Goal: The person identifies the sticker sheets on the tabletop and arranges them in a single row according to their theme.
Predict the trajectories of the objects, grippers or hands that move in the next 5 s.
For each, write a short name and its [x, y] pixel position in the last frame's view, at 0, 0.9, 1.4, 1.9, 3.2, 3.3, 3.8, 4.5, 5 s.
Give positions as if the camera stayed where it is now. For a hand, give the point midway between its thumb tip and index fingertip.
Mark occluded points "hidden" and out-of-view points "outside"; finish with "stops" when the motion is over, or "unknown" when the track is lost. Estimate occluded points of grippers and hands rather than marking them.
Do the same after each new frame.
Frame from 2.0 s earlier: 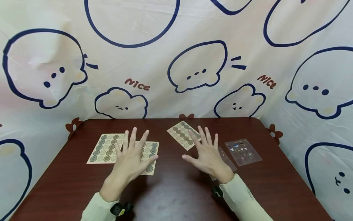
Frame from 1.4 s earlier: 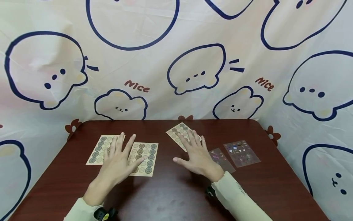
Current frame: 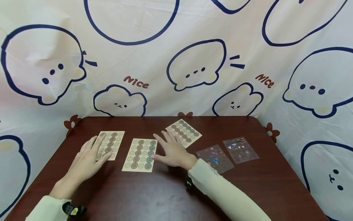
cream sheet of round stickers: [108, 145] [108, 145] [107, 147] [107, 153] [111, 156] [111, 156] [112, 155] [113, 155] [113, 153]
cream sheet of round stickers: [140, 155] [140, 155] [140, 154] [141, 151] [145, 144] [145, 144] [145, 144] [141, 146] [141, 147]
left hand: [105, 142] [95, 144] [93, 147] [95, 153] [99, 160] [99, 160] [101, 160] [101, 158] [101, 156]
right hand: [149, 144] [128, 149] [120, 154] [118, 157] [118, 159] [119, 159] [119, 157] [118, 157] [118, 151]

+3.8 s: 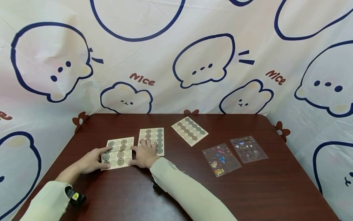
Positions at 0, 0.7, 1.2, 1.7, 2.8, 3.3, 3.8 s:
cream sheet of round stickers: [118, 153] [119, 152] [119, 150] [120, 146] [122, 151] [123, 154] [124, 163]
left hand: [107, 156] [107, 155] [107, 152] [106, 147] [108, 148] [110, 152] [112, 158]
right hand: [125, 155] [124, 154] [124, 149] [126, 143] [127, 148] [129, 151] [131, 158]

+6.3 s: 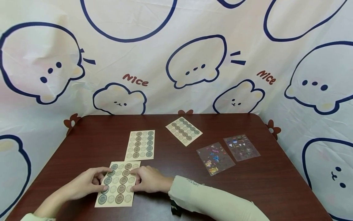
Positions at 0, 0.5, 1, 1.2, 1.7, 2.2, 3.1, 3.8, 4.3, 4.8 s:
left hand: [107, 179] [109, 177] [109, 179] [109, 179] [110, 179] [110, 179] [109, 178] [111, 157] [116, 150] [119, 146]
right hand: [126, 181] [128, 179] [127, 181] [127, 181] [128, 180] [128, 180] [127, 180] [133, 166] [141, 153] [145, 151]

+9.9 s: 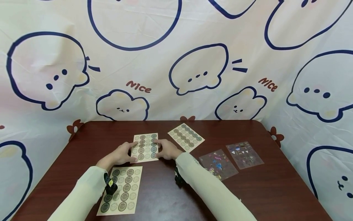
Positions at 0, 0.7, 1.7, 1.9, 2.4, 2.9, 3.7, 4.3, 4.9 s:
cream sheet of round stickers: [145, 147] [146, 148] [146, 146] [146, 146] [147, 146] [148, 149] [149, 149] [149, 152] [152, 155]
right hand: [150, 149] [150, 149] [151, 143] [151, 143] [151, 142] [152, 145] [153, 146] [155, 149] [157, 153]

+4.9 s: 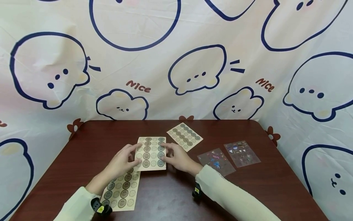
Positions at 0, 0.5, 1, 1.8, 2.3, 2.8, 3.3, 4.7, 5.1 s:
cream sheet of round stickers: [121, 187] [121, 187] [121, 187] [121, 187] [121, 187] [121, 187] [121, 187] [123, 180] [122, 179]
cream sheet of round stickers: [151, 153] [152, 156] [154, 160] [155, 170] [156, 177] [156, 182] [157, 184] [157, 179] [157, 179]
left hand: [137, 152] [138, 155] [140, 159] [142, 167] [142, 175] [143, 182] [143, 184] [143, 179] [143, 179]
right hand: [156, 151] [157, 154] [159, 159] [161, 167] [163, 175] [162, 180] [163, 183] [164, 178] [164, 178]

